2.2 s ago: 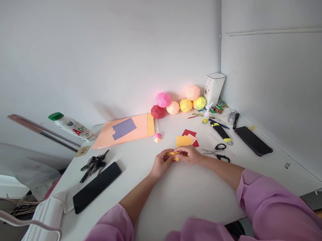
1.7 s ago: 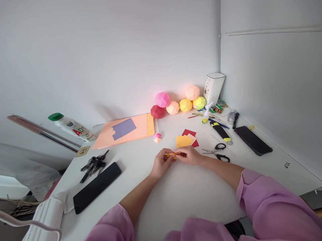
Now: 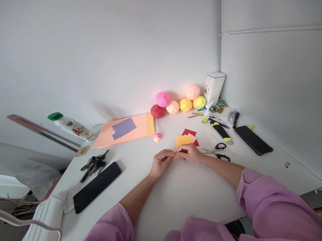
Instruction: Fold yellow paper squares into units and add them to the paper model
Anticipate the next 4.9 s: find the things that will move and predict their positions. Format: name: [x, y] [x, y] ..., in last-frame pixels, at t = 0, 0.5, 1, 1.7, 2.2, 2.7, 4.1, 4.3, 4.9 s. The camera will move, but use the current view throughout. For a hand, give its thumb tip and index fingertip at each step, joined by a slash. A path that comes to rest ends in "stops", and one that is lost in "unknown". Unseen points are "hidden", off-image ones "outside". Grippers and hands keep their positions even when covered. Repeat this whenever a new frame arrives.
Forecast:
left hand: [174, 155]/[176, 155] [175, 155]/[176, 157] [174, 156]/[174, 159] [173, 154]/[170, 158] [173, 153]/[174, 160] [171, 151]/[172, 158] [173, 153]/[174, 157] stops

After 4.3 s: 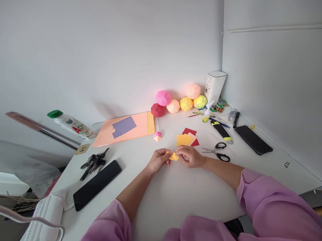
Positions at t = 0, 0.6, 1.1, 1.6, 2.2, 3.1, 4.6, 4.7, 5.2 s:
left hand: [173, 152]/[173, 157] [175, 153]/[174, 158] [174, 152]/[176, 155] [174, 153]/[178, 151] [174, 155]/[176, 149] [170, 149]/[171, 152] [171, 148]/[171, 155] [172, 148]/[172, 155] [173, 150]/[175, 157]
right hand: [181, 156]/[177, 157] [177, 157]/[173, 159] [178, 155]/[176, 159] [177, 153]/[177, 155] [176, 153]/[176, 150] [175, 161]/[176, 161] [180, 153]/[176, 156] [180, 153]/[175, 156] [177, 154]/[175, 158]

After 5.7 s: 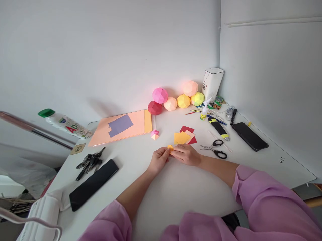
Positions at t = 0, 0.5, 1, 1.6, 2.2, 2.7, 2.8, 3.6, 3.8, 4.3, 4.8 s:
left hand: [171, 148]/[175, 151] [171, 150]/[174, 150] [173, 153]/[174, 149] [170, 155]/[174, 148] [170, 158]/[174, 146] [170, 152]/[172, 146] stops

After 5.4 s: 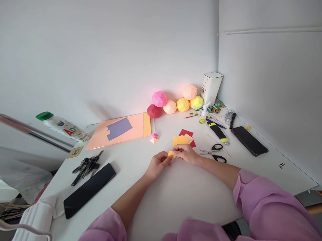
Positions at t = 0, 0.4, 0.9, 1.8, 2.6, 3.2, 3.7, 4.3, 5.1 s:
left hand: [172, 157]/[172, 160] [171, 157]/[173, 162] [170, 155]/[168, 163] [169, 153]/[171, 161] [171, 154]/[171, 162] [168, 151]/[172, 157] [169, 154]/[172, 149] [169, 155]/[170, 147] [170, 156]/[173, 151]
right hand: [172, 152]/[173, 155] [172, 153]/[173, 156] [171, 157]/[174, 157] [174, 155]/[176, 158] [174, 155]/[175, 153] [173, 158]/[175, 159] [173, 157]/[172, 158] [173, 155]/[173, 153] [176, 158]/[177, 159]

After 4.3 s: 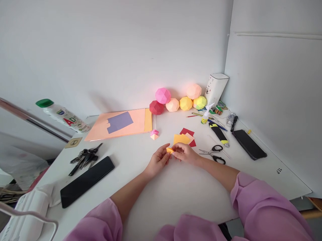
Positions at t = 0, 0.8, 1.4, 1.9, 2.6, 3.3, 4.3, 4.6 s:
left hand: [170, 153]/[170, 145] [170, 154]/[174, 149] [172, 154]/[174, 151] [170, 152]/[170, 154] [170, 153]/[171, 148] [169, 154]/[172, 149] [170, 155]/[172, 147] [172, 157]/[174, 149]
right hand: [173, 153]/[173, 151] [175, 157]/[176, 157] [173, 155]/[174, 155] [176, 156]/[175, 152] [174, 155]/[170, 156] [172, 156]/[172, 157] [172, 156]/[175, 156] [175, 157]/[178, 158]

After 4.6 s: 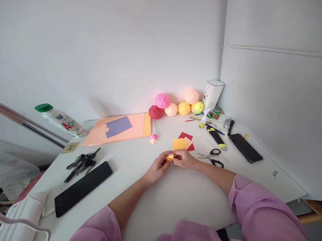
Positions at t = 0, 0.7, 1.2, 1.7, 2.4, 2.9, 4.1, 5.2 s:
small folded yellow paper: [170, 157] [172, 158] [169, 156] [169, 156] [171, 158] [170, 156] [169, 154] [160, 146]
left hand: [171, 161]/[172, 153] [171, 162]/[173, 154] [168, 157]/[171, 151] [165, 152]/[167, 156] [169, 156]/[168, 159] [168, 153]/[168, 156] [165, 153]/[165, 153] [180, 181]/[181, 158]
right hand: [174, 161]/[177, 162] [173, 163]/[175, 163] [174, 158]/[168, 156] [174, 154]/[172, 157] [172, 156]/[173, 160] [172, 156]/[173, 159] [173, 153]/[175, 155] [165, 144]/[165, 146]

